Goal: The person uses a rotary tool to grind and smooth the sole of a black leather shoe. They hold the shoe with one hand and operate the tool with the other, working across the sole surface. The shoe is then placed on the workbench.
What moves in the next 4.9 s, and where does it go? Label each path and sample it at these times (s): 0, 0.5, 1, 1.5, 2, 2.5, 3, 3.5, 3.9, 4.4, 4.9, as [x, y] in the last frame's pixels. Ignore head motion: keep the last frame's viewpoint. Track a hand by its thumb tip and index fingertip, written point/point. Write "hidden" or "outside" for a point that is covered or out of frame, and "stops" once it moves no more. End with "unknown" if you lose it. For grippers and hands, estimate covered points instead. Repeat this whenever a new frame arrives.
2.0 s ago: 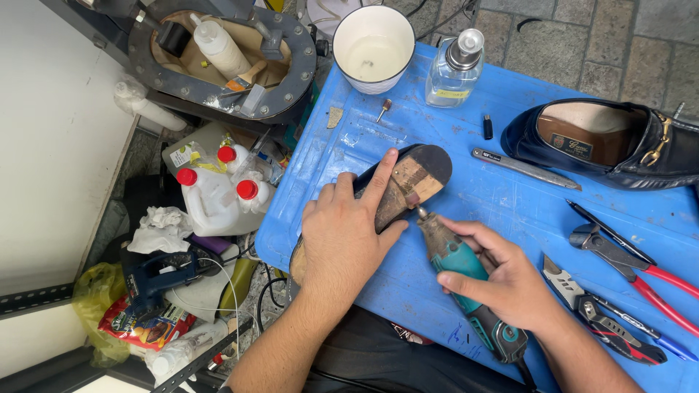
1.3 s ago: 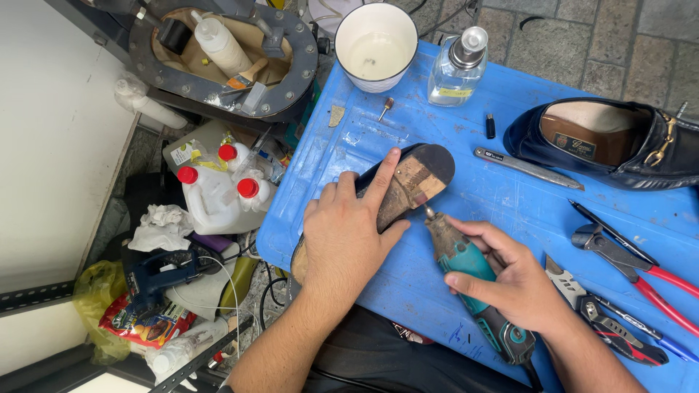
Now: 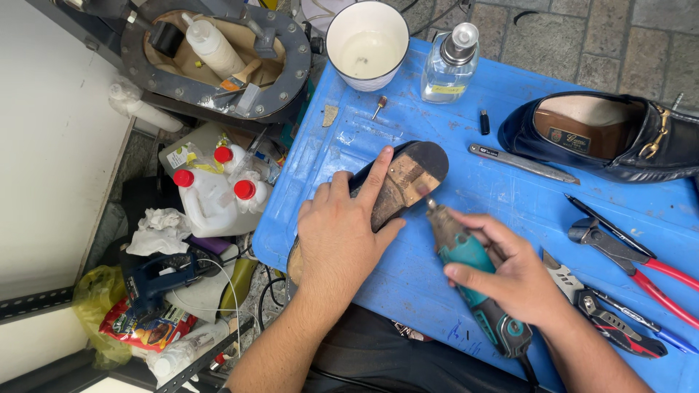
teal Makita rotary tool: [475, 276] [465, 274] [463, 277] [465, 277] [468, 270] [467, 268] [463, 270] [465, 270] [460, 276] stops
right hand: [449, 271]/[447, 223] [441, 269]/[437, 216] [439, 274]/[433, 220] [440, 275]/[435, 220] [444, 265]/[444, 210] [440, 266]/[442, 207] [437, 268]/[439, 211] [438, 268]/[440, 210] [437, 275]/[436, 218] stops

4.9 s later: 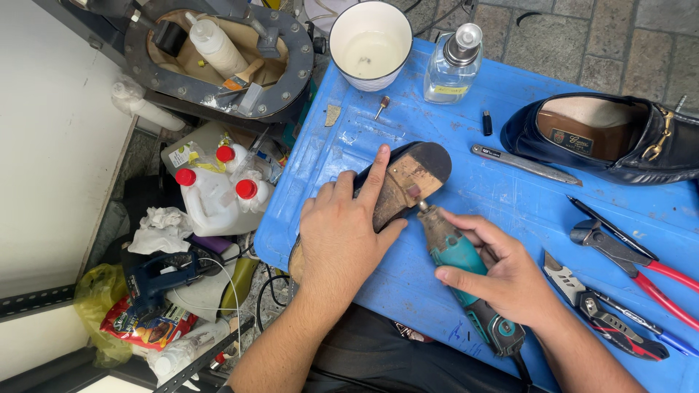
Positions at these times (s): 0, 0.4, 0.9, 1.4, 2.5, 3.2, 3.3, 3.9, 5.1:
black leather shoe with sanded tan sole: [386, 200] [385, 200] [385, 198] [384, 200] [375, 206] [371, 215] [372, 218] [376, 224] [374, 223]
teal Makita rotary tool: [465, 276] [464, 280] [465, 280] [478, 269] [514, 274] [489, 274] [481, 274] stops
left hand: [403, 228]/[384, 145] [402, 229]/[384, 146] [402, 228]/[383, 144] [402, 229]/[383, 145] [384, 238]/[421, 166] [408, 229]/[384, 151] [410, 232]/[384, 153] stops
right hand: [439, 276]/[439, 221] [439, 278]/[437, 224] [439, 280]/[436, 223] [452, 266]/[454, 210] [490, 280]/[488, 218] [463, 274]/[467, 213] [453, 272]/[457, 212] [455, 271]/[464, 211] [452, 269]/[456, 209]

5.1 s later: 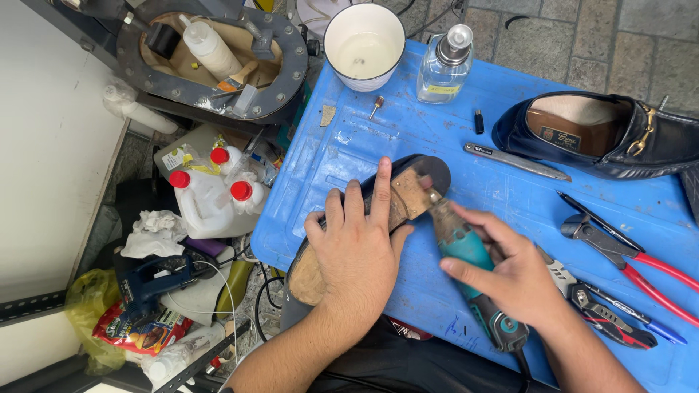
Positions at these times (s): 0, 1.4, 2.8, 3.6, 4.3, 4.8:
black leather shoe with sanded tan sole: [372, 223] [372, 222] [372, 219] [360, 223] [368, 198] [388, 191]
teal Makita rotary tool: [474, 271] [475, 270] [483, 277] [518, 263] [521, 266] [509, 280]
left hand: [409, 232]/[383, 159] [408, 232]/[384, 158] [408, 235]/[384, 157] [437, 238]/[421, 194] [468, 262]/[420, 201] [407, 216]/[317, 160]
right hand: [448, 267]/[452, 209] [448, 267]/[454, 208] [458, 274]/[459, 220] [520, 251]/[501, 197] [525, 249]/[502, 202] [511, 266]/[488, 214]

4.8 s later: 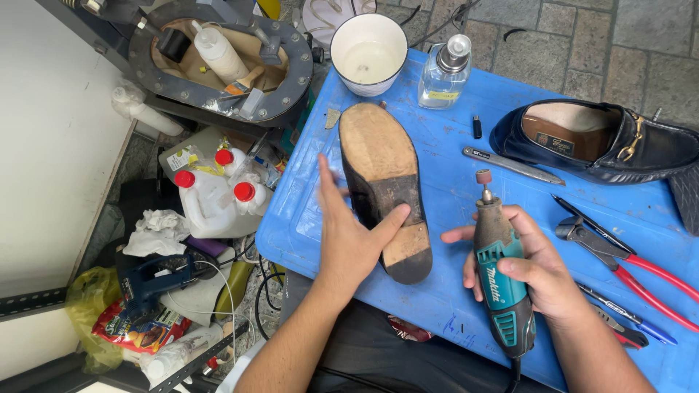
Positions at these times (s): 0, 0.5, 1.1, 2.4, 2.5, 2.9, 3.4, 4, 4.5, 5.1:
black leather shoe with sanded tan sole: [387, 190] [399, 179] stops
teal Makita rotary tool: [501, 275] [494, 288] [476, 298] [469, 298] [463, 304] [468, 298] [467, 299] [461, 302] [458, 299] [464, 296]
left hand: [404, 214]/[320, 160] [393, 208]/[377, 116] [402, 215]/[423, 139] [399, 209]/[412, 134] stops
right hand: [502, 261]/[482, 213] [476, 285]/[455, 238] [451, 306]/[432, 254] [443, 306]/[427, 257] [439, 315]/[419, 261] [441, 305]/[426, 256] [442, 308]/[426, 257] [437, 311]/[420, 259] [434, 307]/[416, 256] [440, 308]/[423, 258]

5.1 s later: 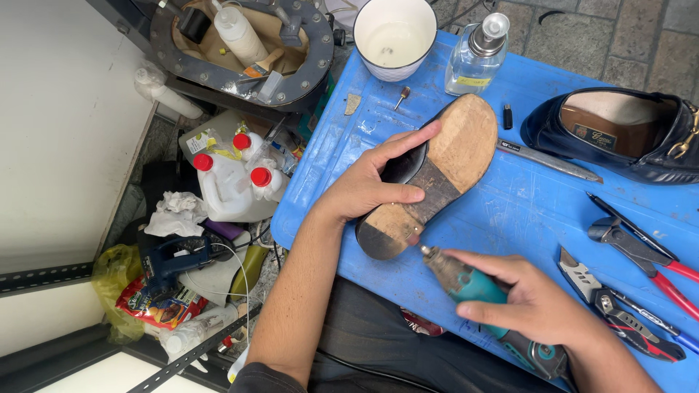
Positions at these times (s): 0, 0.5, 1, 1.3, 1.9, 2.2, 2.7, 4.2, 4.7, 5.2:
black leather shoe with sanded tan sole: [428, 177] [427, 178] [431, 180] [438, 176] [429, 196] [430, 198] [428, 203] [438, 200] stops
teal Makita rotary tool: [488, 302] [487, 304] [544, 270] [547, 266] [564, 266] [548, 271] [555, 274] [550, 286] [541, 283] [541, 283]
left hand: [422, 203]/[436, 127] [423, 199]/[437, 130] [425, 198]/[442, 131] [439, 218]/[454, 165] [424, 240]/[438, 165] [430, 246]/[437, 170] [421, 246]/[446, 175] [408, 222]/[391, 151] [405, 226]/[389, 159] [406, 227]/[387, 161]
right hand: [461, 313]/[444, 258] [461, 315]/[444, 257] [543, 259]/[529, 200] [549, 246]/[538, 194] [569, 245]/[556, 191] [537, 255]/[538, 202] [544, 261]/[543, 209] [527, 316]/[522, 244] [519, 310]/[515, 240] [517, 308]/[514, 236]

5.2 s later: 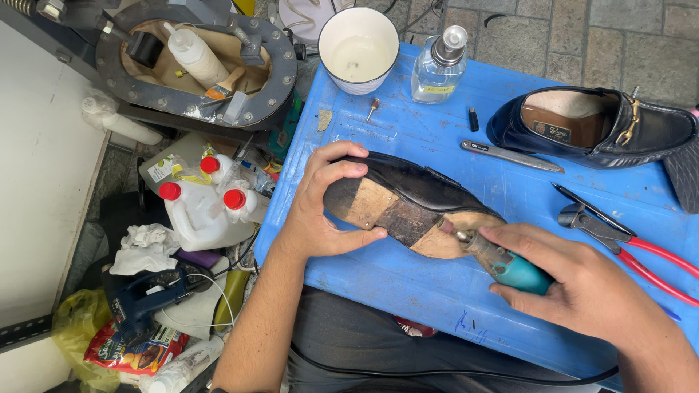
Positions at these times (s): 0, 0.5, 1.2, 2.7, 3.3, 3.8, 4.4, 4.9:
teal Makita rotary tool: [516, 270] [514, 271] [505, 276] [553, 258] [589, 242] [611, 239] [603, 237] [585, 238]
left hand: [386, 233]/[363, 170] [384, 233]/[363, 170] [384, 232]/[363, 169] [386, 214]/[353, 138] [463, 274]/[465, 242] [536, 309]/[514, 266] [536, 303]/[521, 253] [468, 266]/[516, 178]
right hand: [497, 296]/[486, 228] [497, 297]/[484, 229] [490, 304]/[475, 238] [538, 256]/[537, 194] [628, 228]/[605, 185] [647, 224]/[637, 188] [636, 223]/[638, 188] [600, 221]/[614, 177]

